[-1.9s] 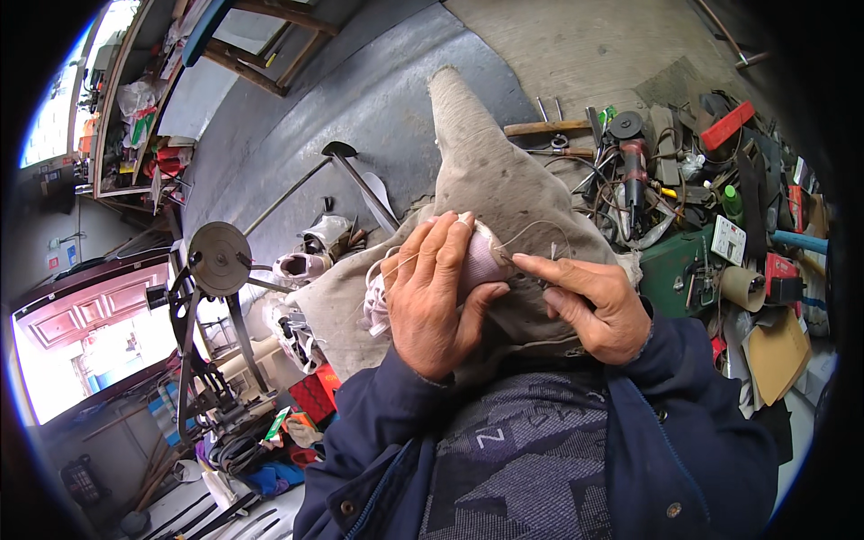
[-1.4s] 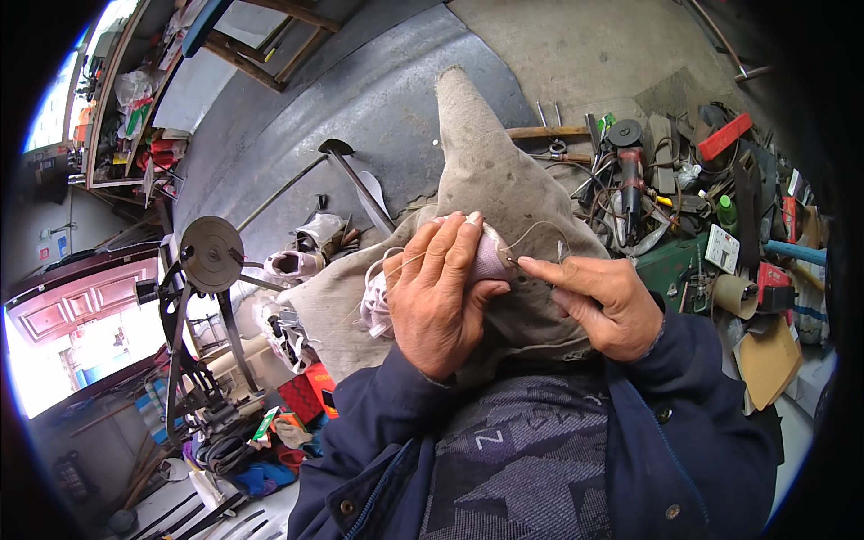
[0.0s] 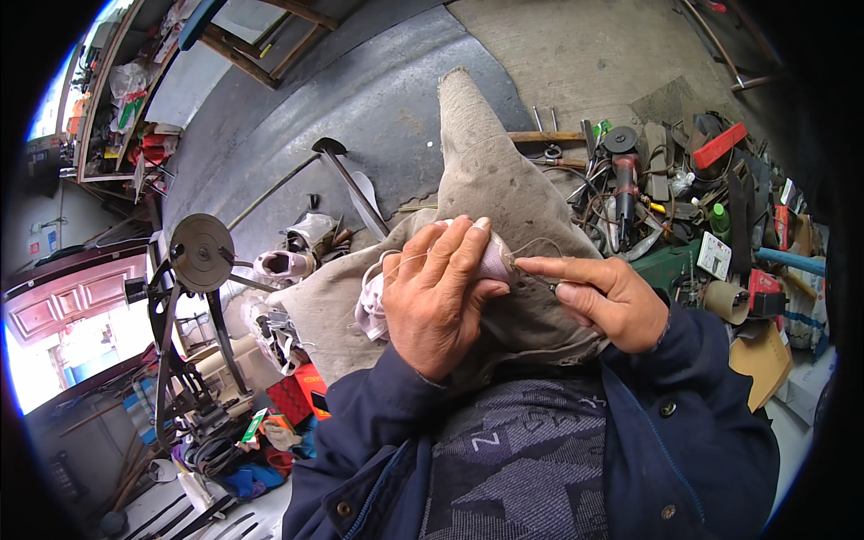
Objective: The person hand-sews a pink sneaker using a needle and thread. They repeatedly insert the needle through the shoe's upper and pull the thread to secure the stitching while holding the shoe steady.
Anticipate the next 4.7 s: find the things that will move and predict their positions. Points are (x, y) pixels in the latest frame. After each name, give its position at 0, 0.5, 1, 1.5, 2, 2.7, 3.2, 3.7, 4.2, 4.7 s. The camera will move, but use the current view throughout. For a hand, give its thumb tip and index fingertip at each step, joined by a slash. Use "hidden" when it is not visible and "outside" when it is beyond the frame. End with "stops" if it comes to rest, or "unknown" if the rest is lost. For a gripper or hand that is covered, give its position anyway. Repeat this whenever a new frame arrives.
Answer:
pink sneaker: (452, 267) (432, 270) (429, 271) (428, 273) (426, 268) (437, 270) (435, 266) (452, 267) stops
metal sewing awl: (545, 281) (539, 264) (531, 260) (534, 262) (539, 265) hidden hidden (547, 249) (558, 228) (556, 225)
white sewing thread: (537, 242) (433, 249) (434, 254) (427, 249) (516, 248) hidden hidden (409, 276) (348, 337) (381, 335)
left hand: (503, 285)/(484, 223) (501, 278)/(497, 222) (502, 274)/(501, 222) (505, 278)/(493, 226) (497, 285)/(494, 275) (521, 267)/(512, 256) (505, 273)/(509, 255) (381, 299)/(370, 303) (319, 365)/(302, 353) (353, 356)/(365, 358)
right hand: (560, 296)/(522, 264) (561, 271)/(528, 261) (552, 263)/(523, 261) (556, 267)/(526, 262) (563, 270)/(532, 264) (545, 260)/(522, 251) (546, 253)/(536, 249) (562, 258)/(535, 252) (572, 232)/(551, 230) (567, 231)/(551, 230)

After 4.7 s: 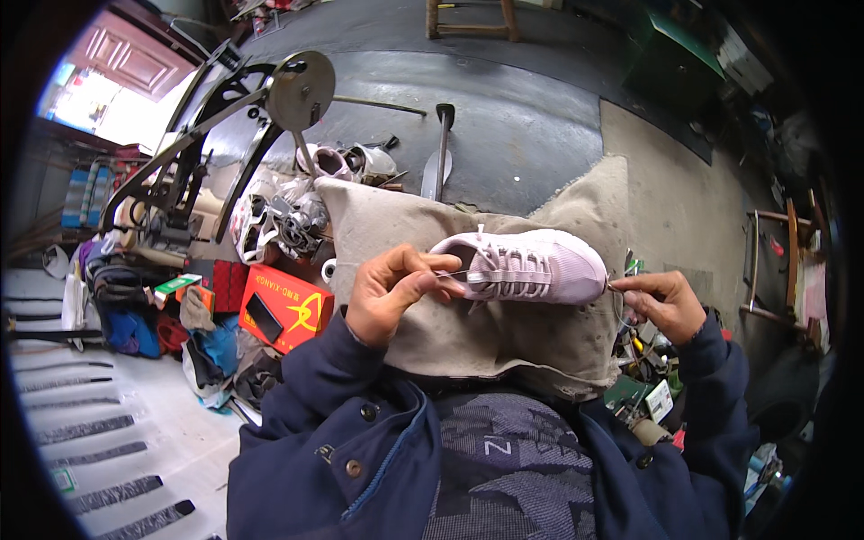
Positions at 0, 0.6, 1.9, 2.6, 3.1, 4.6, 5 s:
pink sneaker: (520, 267) (520, 268) (543, 262) (546, 260) (530, 267) (539, 260) (526, 257)
metal sewing awl: (621, 289) (606, 294) hidden hidden (642, 315) (633, 298) (597, 330)
white sewing thread: (466, 274) (594, 280) hidden hidden hidden (602, 275) (618, 287)
left hand: (428, 274)/(433, 284) (472, 283)/(485, 277) (574, 251)/(578, 261) (557, 214)/(567, 244) (529, 230)/(550, 261) (383, 247)/(380, 204) (602, 282)/(598, 249)
right hand: (627, 297)/(614, 291) (617, 302)/(602, 290) (615, 296)/(608, 288) (609, 276)/(634, 270) (647, 335)/(640, 271) (611, 293)/(605, 291) (579, 323)/(587, 338)

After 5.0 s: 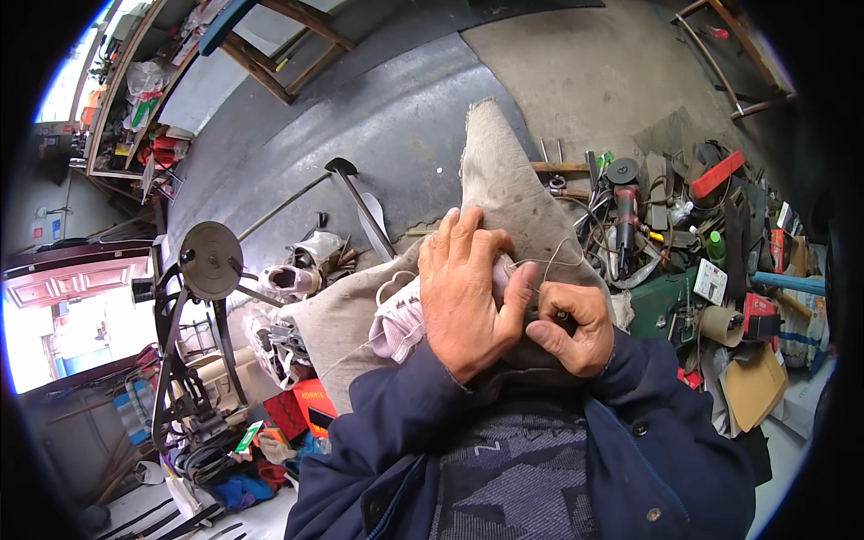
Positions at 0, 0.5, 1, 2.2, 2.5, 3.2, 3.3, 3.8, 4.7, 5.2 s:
metal sewing awl: (556, 317) (541, 291) (571, 270) (549, 294) (544, 286) (558, 261) (575, 282) (537, 334) (568, 264) (541, 269)
white sewing thread: (556, 254) (540, 258) (544, 260) (527, 257) (525, 254) (520, 260) (518, 258) (511, 259) (507, 243) (357, 361)
left hand: (527, 270)/(504, 235) (512, 273)/(495, 243) (514, 285)/(522, 271) (490, 263)/(488, 258) (489, 264)/(488, 258) (487, 258)/(489, 248) (494, 269)/(490, 247) (525, 288)/(500, 221) (475, 319)/(439, 256) (344, 370)/(352, 372)
right hand: (527, 328)/(553, 329) (564, 297)/(562, 321) (590, 288)/(574, 255) (557, 305)/(550, 296) (547, 291)/(542, 282) (542, 280)/(534, 256) (552, 293)/(547, 290) (581, 238)/(567, 282) (518, 278)/(534, 246) (490, 288)/(537, 287)

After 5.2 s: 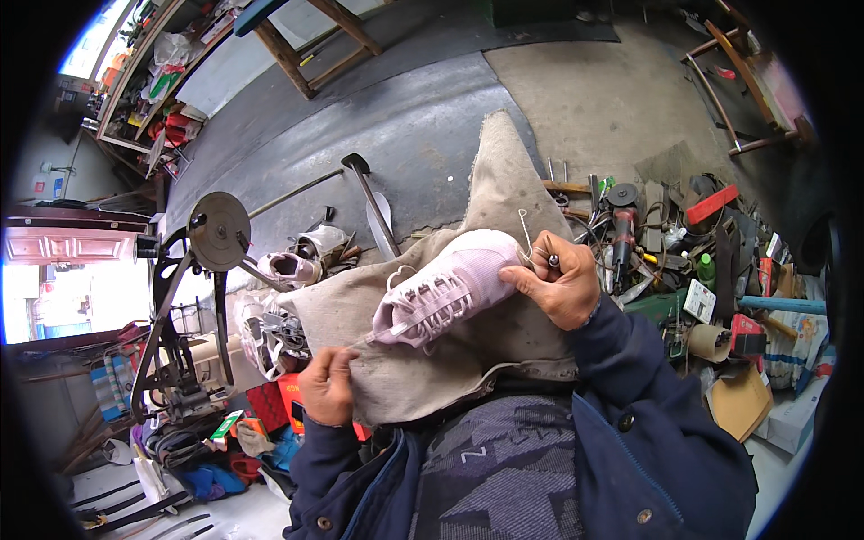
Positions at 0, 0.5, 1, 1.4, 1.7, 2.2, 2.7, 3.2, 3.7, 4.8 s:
pink sneaker: (445, 289) (457, 287) (453, 282) (454, 282) (458, 283) (478, 276) (479, 277) (473, 274) (450, 284) (459, 280)
metal sewing awl: (552, 261) (556, 269) (550, 278) (550, 269) (577, 239) (553, 294) (551, 292) (553, 287) (557, 267) (569, 248)
white sewing thread: (362, 343) (342, 349) (335, 383) (336, 358) (533, 254) (560, 245) (560, 245) (560, 245) (469, 223) (403, 298)
left hand: (348, 350)/(355, 353) (240, 349)/(257, 356) (260, 372)/(274, 382) (258, 360)/(276, 369) (368, 329)/(364, 329) (517, 300)/(502, 222) (520, 294)/(502, 221) (520, 285)/(510, 220) (523, 278)/(533, 221) (549, 258)/(555, 218)
right hand: (504, 274)/(547, 277) (504, 280)/(551, 283) (499, 289)/(543, 291) (503, 284)/(545, 283) (548, 243)/(556, 253) (563, 309)/(548, 272) (561, 309)/(542, 276) (566, 301)/(538, 272) (573, 271)/(540, 261) (574, 243)/(569, 252)

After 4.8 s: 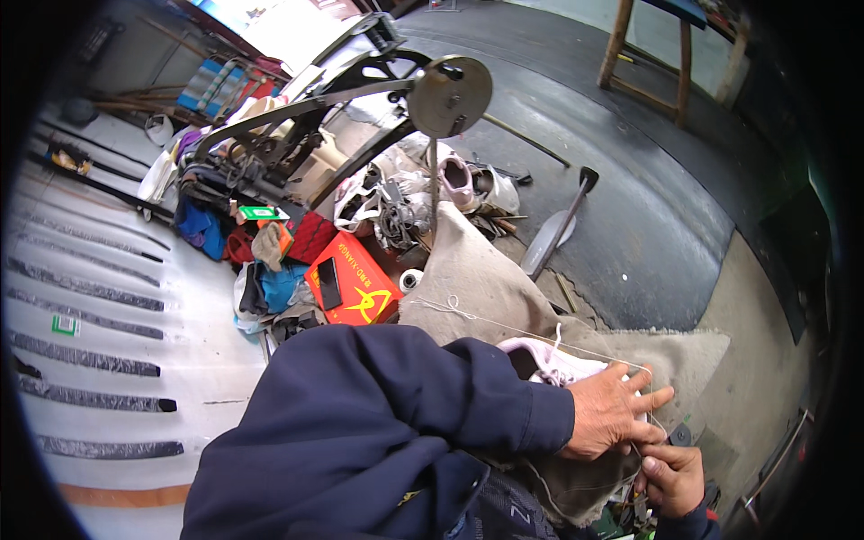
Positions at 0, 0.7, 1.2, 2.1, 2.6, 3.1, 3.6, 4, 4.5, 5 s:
pink sneaker: (567, 375) (574, 393) (574, 393) (568, 388) (596, 385) (612, 395) (593, 386) (591, 379) (591, 375) (586, 374)
metal sewing awl: (640, 456) (632, 463) (644, 460) (631, 455) (648, 455) (644, 469) (628, 453) (626, 445) (626, 451) (644, 442)
white sewing thread: (520, 331) (615, 365) (444, 322) (523, 370) (599, 486) (622, 490) (593, 480) (583, 481) (589, 479) (605, 465)
left hand: (626, 448)/(660, 433) (579, 427)/(622, 368) (369, 284)/(365, 256) (497, 358)/(507, 363) (565, 409)/(585, 404) (611, 437)/(629, 426) (595, 426)/(616, 415) (599, 413)/(607, 410) (613, 386)/(612, 396) (611, 350)/(612, 394)
right hand: (646, 461)/(635, 456) (635, 483)/(631, 458) (648, 474)/(640, 453) (635, 471)/(630, 452) (645, 465)/(640, 451) (642, 476)/(642, 457) (620, 466)/(628, 456) (620, 452)/(622, 445) (618, 456)/(625, 450) (619, 441)/(647, 445)

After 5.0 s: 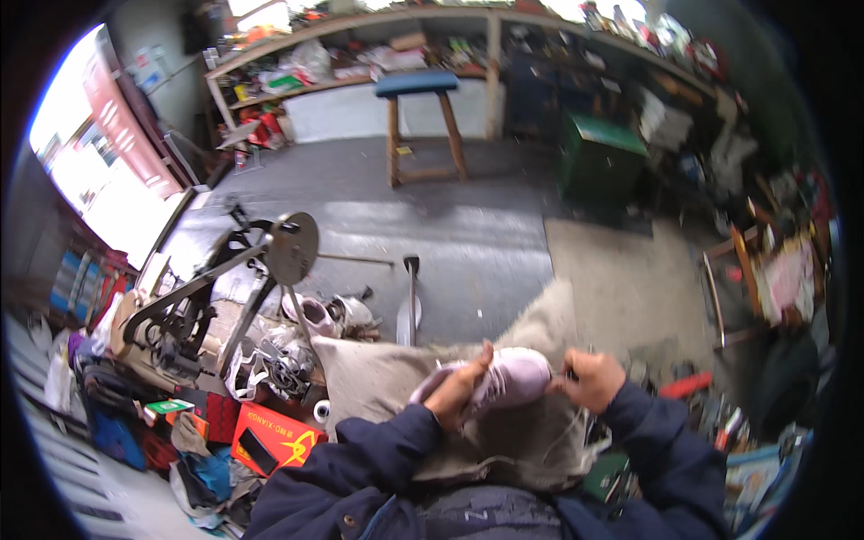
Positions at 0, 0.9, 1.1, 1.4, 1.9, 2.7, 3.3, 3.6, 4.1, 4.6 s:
metal sewing awl: (564, 374) (567, 371) (567, 370) (568, 369) (568, 370) (563, 411) (564, 390) (569, 385) stops
white sewing thread: (557, 411) (556, 371) (586, 379) (550, 374) (530, 381) (564, 382) (549, 376) (557, 373) stops
left hand: (487, 344)/(516, 371) (467, 338)/(503, 365) (465, 339)/(500, 364) (457, 368)/(491, 380) (273, 391)/(274, 397) (549, 376)/(543, 353) (541, 380)/(538, 347) (534, 390)/(540, 356) (538, 389)/(554, 371) (544, 382)/(551, 374)
right hand: (547, 389)/(568, 374) (597, 373)/(577, 373) (673, 374)/(651, 398) (530, 382)/(562, 374) (530, 377)/(562, 367) (542, 406)/(553, 419) (568, 389)/(559, 389) (581, 391)/(570, 386) (577, 393)/(565, 396) (579, 393)/(573, 377)

